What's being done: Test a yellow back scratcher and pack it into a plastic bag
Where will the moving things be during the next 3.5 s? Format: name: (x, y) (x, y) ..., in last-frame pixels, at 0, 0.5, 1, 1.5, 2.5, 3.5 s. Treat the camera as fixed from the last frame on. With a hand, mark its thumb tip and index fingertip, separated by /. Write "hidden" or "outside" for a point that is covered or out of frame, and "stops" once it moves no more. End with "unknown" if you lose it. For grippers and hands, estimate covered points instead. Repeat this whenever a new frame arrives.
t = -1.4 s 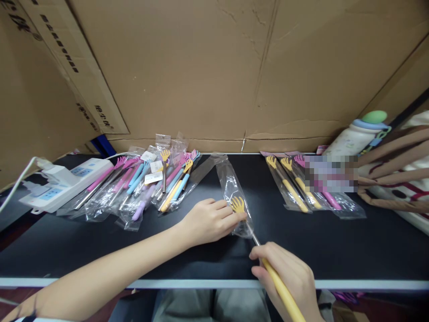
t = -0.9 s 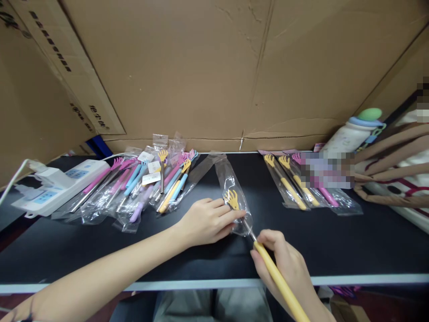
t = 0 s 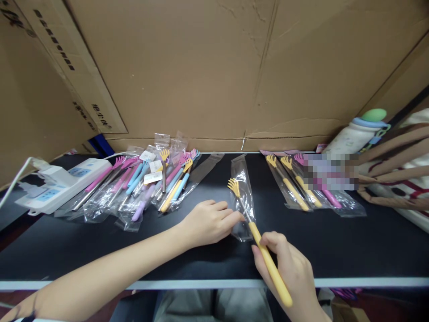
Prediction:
yellow back scratcher: (255, 232) (257, 232) (267, 243) (260, 230) (262, 217) (246, 200)
left hand: (232, 219)/(236, 219) (237, 220)/(243, 220) (234, 214)/(244, 216) (239, 223)/(257, 222) (259, 233)/(272, 230) (243, 223)/(250, 225)
right hand: (260, 243)/(263, 246) (263, 253)/(265, 257) (276, 278)/(270, 272) (262, 258)/(256, 241) (270, 240)/(264, 217) (260, 234)/(254, 220)

